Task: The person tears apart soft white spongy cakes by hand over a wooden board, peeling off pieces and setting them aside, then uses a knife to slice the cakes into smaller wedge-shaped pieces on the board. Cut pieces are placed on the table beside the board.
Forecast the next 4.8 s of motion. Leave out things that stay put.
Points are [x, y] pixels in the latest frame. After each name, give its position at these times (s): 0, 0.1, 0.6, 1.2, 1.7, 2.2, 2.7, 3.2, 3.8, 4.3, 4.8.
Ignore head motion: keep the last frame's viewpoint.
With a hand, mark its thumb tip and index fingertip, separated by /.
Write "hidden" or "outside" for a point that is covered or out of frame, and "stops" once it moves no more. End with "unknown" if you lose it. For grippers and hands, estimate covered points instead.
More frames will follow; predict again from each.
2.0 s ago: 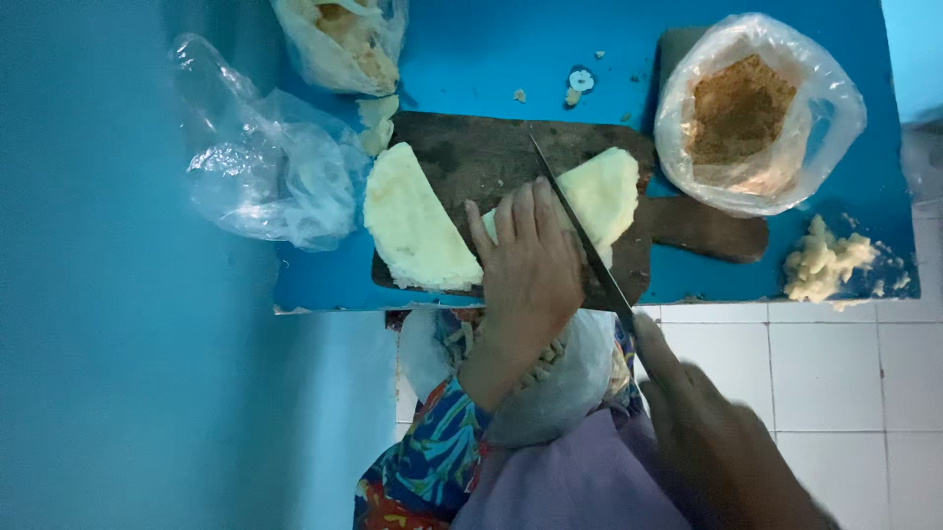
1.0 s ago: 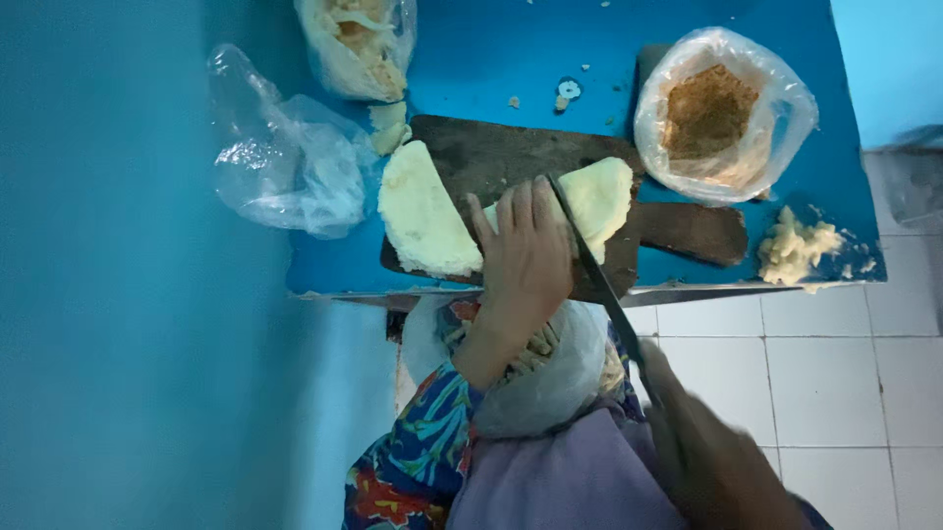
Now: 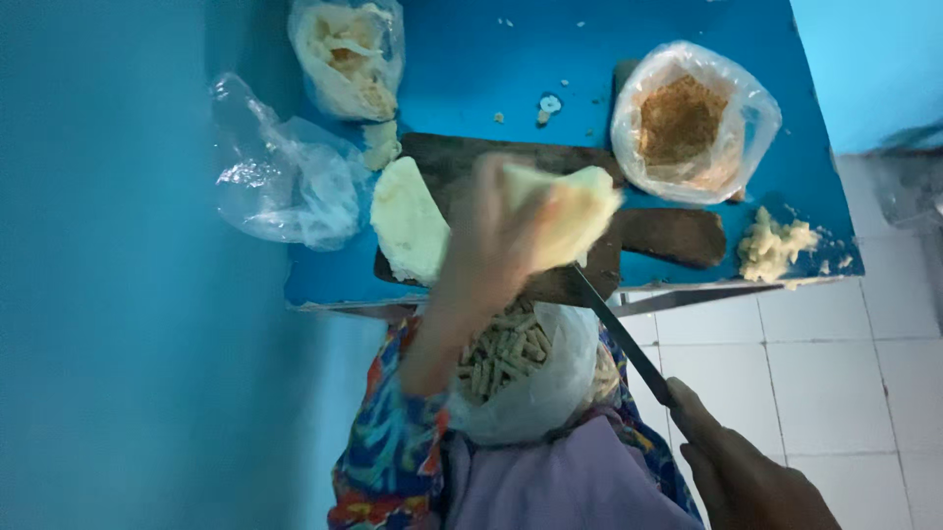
large kitchen knife: [639, 362] [639, 354] [656, 348] [652, 351] [649, 346] [691, 326] [602, 290] [572, 295] [565, 294] [570, 299] [554, 251]
white spongy cake piece: [560, 211] [599, 193] [600, 200] [421, 87] stops
white spongy cake piece: [408, 222] [408, 222] [408, 222] [408, 222] [417, 219] [480, 175] [520, 222] [534, 222] [534, 223] [536, 223] [534, 214]
left hand: [564, 198]/[517, 165] [608, 186]/[554, 147] [620, 202]/[584, 185] [432, 79]/[368, 39] [433, 214]/[378, 187] [470, 176]/[450, 157] [479, 247]/[438, 205] [534, 262]/[514, 205] [509, 244]/[499, 190] [544, 248]/[520, 207] [546, 251]/[520, 204]
right hand: [689, 459]/[677, 388] [692, 454]/[682, 385] [717, 420]/[703, 373] [711, 419]/[700, 377] [709, 418]/[702, 371] [737, 408]/[741, 368] [648, 407]/[650, 340] [602, 400]/[604, 322] [587, 406]/[594, 325] [594, 417]/[597, 334] [578, 361]/[582, 279]

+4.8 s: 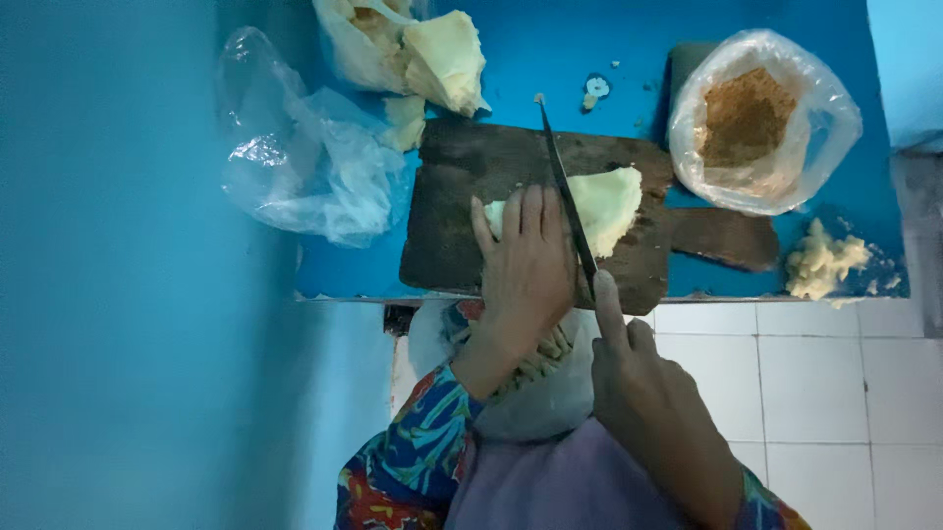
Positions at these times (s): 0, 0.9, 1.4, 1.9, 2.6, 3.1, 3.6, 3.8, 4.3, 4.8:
large kitchen knife: [581, 244] [592, 279] [593, 280] [611, 318] outside outside outside stops
white spongy cake piece: [446, 60] [446, 60] [446, 60] [446, 60] [446, 60] [446, 60] [446, 60] [436, 41] [442, 46] outside
white spongy cake piece: [578, 211] [576, 205] [579, 201] [581, 203] [593, 216] [621, 201] [499, 168] [455, 156] [354, 129] [343, 158]
left hand: [570, 242]/[546, 190] [566, 228]/[546, 181] [567, 226]/[545, 175] [569, 224]/[546, 172] [566, 239]/[549, 184] [612, 172]/[588, 134] [618, 224]/[610, 179] [616, 237]/[592, 168] [376, 125]/[328, 93] [456, 48]/[453, 33]
right hand: [598, 361]/[609, 276] [610, 396]/[616, 311] [610, 377]/[615, 291] [615, 386]/[622, 324] outside [764, 15]/outside [426, 44]/outside [420, 71]/[410, 6] [451, 67]/[428, 5] outside

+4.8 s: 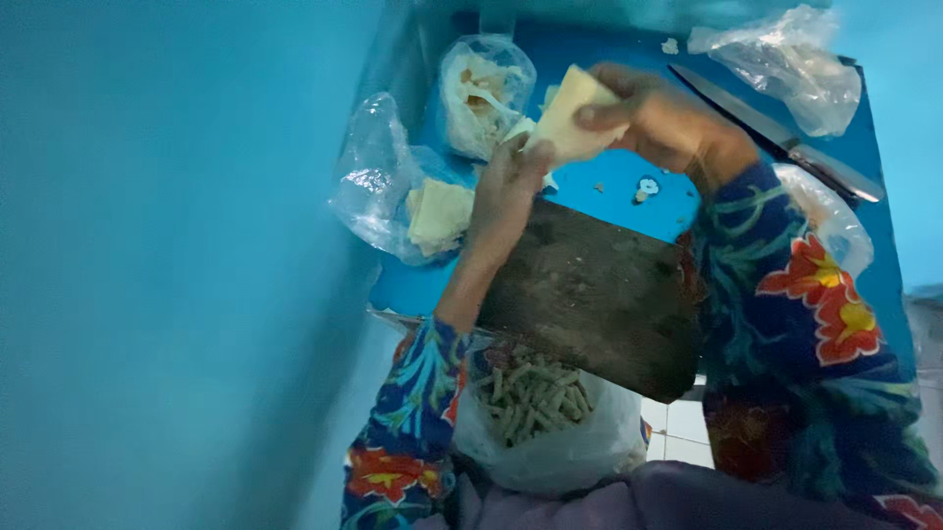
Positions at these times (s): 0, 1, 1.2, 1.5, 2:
white spongy cake piece: [578, 116] [408, 185] [436, 196] [591, 303] [602, 360]
white spongy cake piece: [528, 147] [480, 175] [491, 183] stops
left hand: [543, 153]/[539, 141] [381, 199]/[396, 185] [409, 199]/[420, 193] [589, 309]/[592, 285] [572, 360]/[571, 291]
right hand: [578, 116]/[567, 96] [465, 181]/[474, 152] [517, 162]/[531, 107] [607, 322]/[590, 276] [617, 399]/[630, 368]

